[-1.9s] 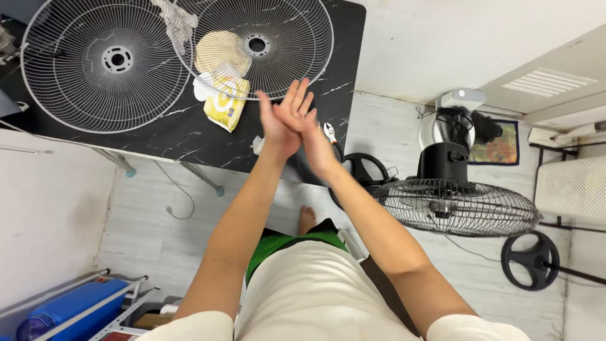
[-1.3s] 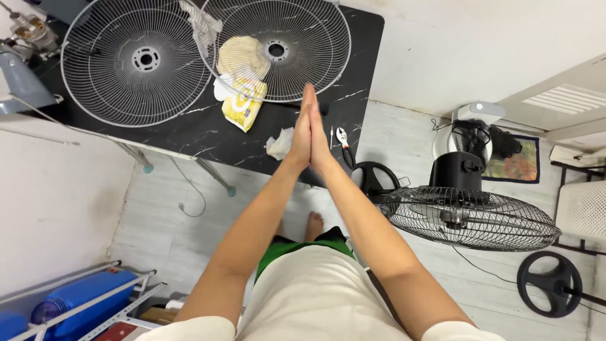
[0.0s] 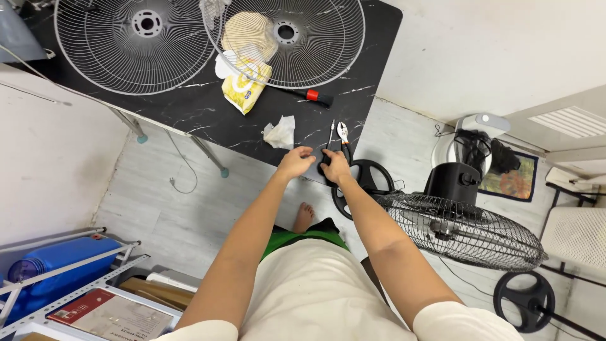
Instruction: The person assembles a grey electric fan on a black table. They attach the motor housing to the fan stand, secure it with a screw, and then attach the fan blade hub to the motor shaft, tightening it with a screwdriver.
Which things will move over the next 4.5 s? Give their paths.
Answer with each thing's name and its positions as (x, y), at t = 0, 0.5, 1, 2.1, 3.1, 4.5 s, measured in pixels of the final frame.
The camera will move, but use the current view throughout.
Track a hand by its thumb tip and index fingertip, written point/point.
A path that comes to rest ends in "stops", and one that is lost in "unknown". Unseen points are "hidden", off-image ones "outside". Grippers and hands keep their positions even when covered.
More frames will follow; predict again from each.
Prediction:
black-handled screwdriver: (328, 149) (308, 143) (245, 122) (263, 111) (263, 94) (136, 64)
left hand: (314, 158)/(310, 150) (303, 159)/(299, 148) (274, 150)/(271, 136) (264, 145)/(268, 130) (272, 127)/(270, 113) (145, 75)/(148, 75)
right hand: (322, 166)/(324, 151) (315, 164)/(321, 152) (284, 141)/(282, 140) (286, 132)/(285, 128) (276, 116)/(278, 114) (153, 79)/(155, 76)

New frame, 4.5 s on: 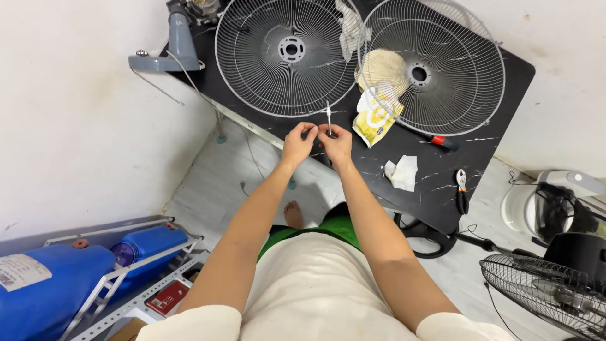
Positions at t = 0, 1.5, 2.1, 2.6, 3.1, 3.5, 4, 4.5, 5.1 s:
black-handled screwdriver: (329, 126) (298, 77) (285, 62) stops
left hand: (316, 127)/(314, 126) (282, 73)/(278, 70) (252, 5)/outside outside outside outside outside outside outside
right hand: (319, 131)/(319, 127) (293, 85)/(304, 69) (253, 4)/(262, 1) outside outside outside outside outside outside

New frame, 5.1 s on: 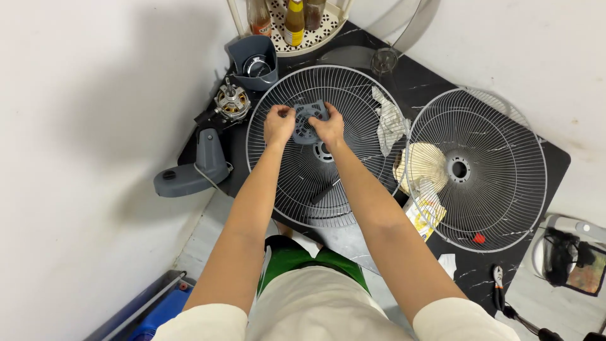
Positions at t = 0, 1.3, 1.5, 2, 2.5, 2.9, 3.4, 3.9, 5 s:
grey perforated motor front plate: (309, 122) (301, 147) (301, 147) (301, 147) hidden hidden hidden hidden hidden
grey vented motor housing: (253, 62) (311, 109) (306, 114) (303, 108) (291, 115) (280, 120) (273, 125) (284, 127) (321, 126)
fan motor with grey stand neck: (209, 146) (209, 146) (209, 146) (209, 146) (209, 146) (217, 155) (228, 158) (220, 166) (277, 176)
round black and silver hub cap: (256, 66) (310, 117) (310, 129) (311, 165) stops
left hand: (292, 113)/(287, 114) (293, 119)/(287, 107) (308, 127)/(284, 106) (310, 136)/(280, 98) (291, 148)/(271, 111) (236, 146)/(204, 121) (237, 144)/(222, 133) (218, 149)/(208, 148) (268, 139)/(289, 151)
right hand: (312, 124)/(326, 107) (331, 106)/(318, 103) (329, 115)/(323, 109) (326, 110)/(317, 110) (283, 117)/(321, 102) (278, 128)/(314, 114) (275, 140)/(308, 115) (293, 153)/(320, 120) (344, 173)/(364, 109)

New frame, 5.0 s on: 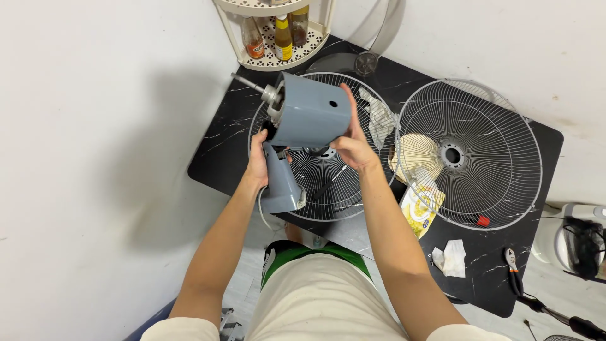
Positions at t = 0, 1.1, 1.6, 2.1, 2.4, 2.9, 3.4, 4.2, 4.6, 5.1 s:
grey vented motor housing: (311, 112) (290, 97) (298, 108) (306, 124) (313, 119) (323, 119) (296, 113) (306, 121) (334, 135) (330, 158)
fan motor with grey stand neck: (276, 166) (280, 165) (292, 168) (295, 178) (299, 179) (310, 184) (301, 188) (297, 193) (307, 202) (318, 225)
left hand: (262, 130)/(284, 139) (246, 120)/(277, 124) (252, 115)/(279, 112) (262, 126)/(276, 118) (260, 129)/(282, 123) (263, 139)/(295, 130) (263, 148)/(301, 141) (271, 143)/(307, 147) (293, 150)/(326, 160) (298, 184)/(332, 184)
right hand: (337, 147)/(345, 86) (298, 127)/(330, 73) (305, 149)/(341, 85) (315, 164)/(348, 96) (318, 162)/(354, 95) (324, 160)/(367, 94) (311, 153)/(357, 89) (337, 146)/(353, 108) (384, 157)/(378, 138) (400, 178)/(393, 169)

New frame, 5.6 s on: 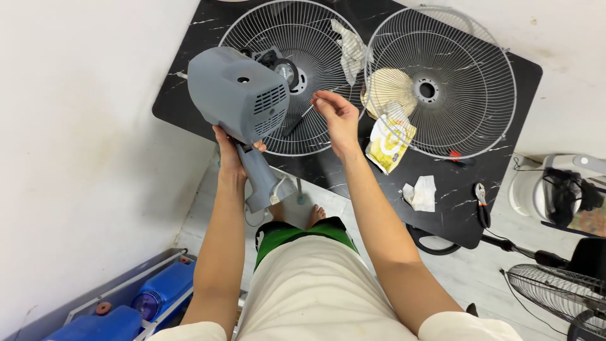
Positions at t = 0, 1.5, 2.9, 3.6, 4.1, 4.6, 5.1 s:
grey vented motor housing: (238, 94) (222, 68) (220, 25) (211, 29) (215, 28) stops
fan motor with grey stand neck: (258, 172) (234, 139) (232, 120) (222, 119) stops
left hand: (211, 126)/(253, 124) (194, 92)/(231, 106) (206, 59)/(247, 74) (178, 54)/(238, 63) (172, 49)/(237, 68) stops
right hand: (319, 102)/(316, 93) (274, 119)/(271, 118) (229, 12)/outside (215, 72)/outside (219, 66)/outside (228, 66)/outside (231, 67)/outside

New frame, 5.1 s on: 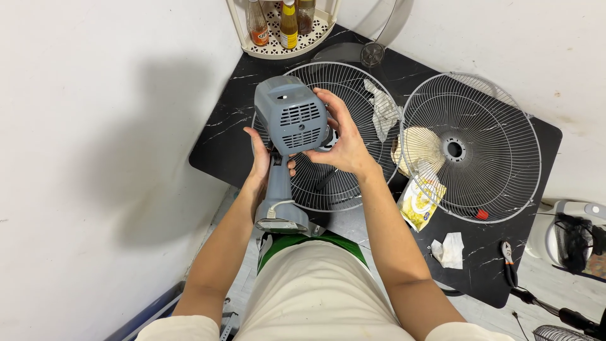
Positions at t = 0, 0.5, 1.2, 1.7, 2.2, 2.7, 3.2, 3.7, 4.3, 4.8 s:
small silver screw: hidden hidden hidden hidden (305, 110) (295, 123) (293, 121) (293, 121) (296, 122) (305, 124)
left hand: (243, 130)/(294, 145) (243, 128)/(294, 140) (247, 130)/(300, 141) (250, 129)/(301, 143) (249, 131)/(300, 142) (249, 132)/(298, 143) (251, 133)/(300, 144) (251, 133)/(299, 144) (253, 134)/(301, 146) (258, 132)/(305, 146)
right hand: (305, 155)/(317, 93) (303, 153)/(314, 90) (308, 152)/(310, 86) (305, 154)/(319, 82) (316, 120)/(311, 108) (304, 135)/(301, 125) (298, 131)/(298, 122) (298, 129)/(297, 120) (296, 128)/(310, 114) (342, 99)/(331, 113)

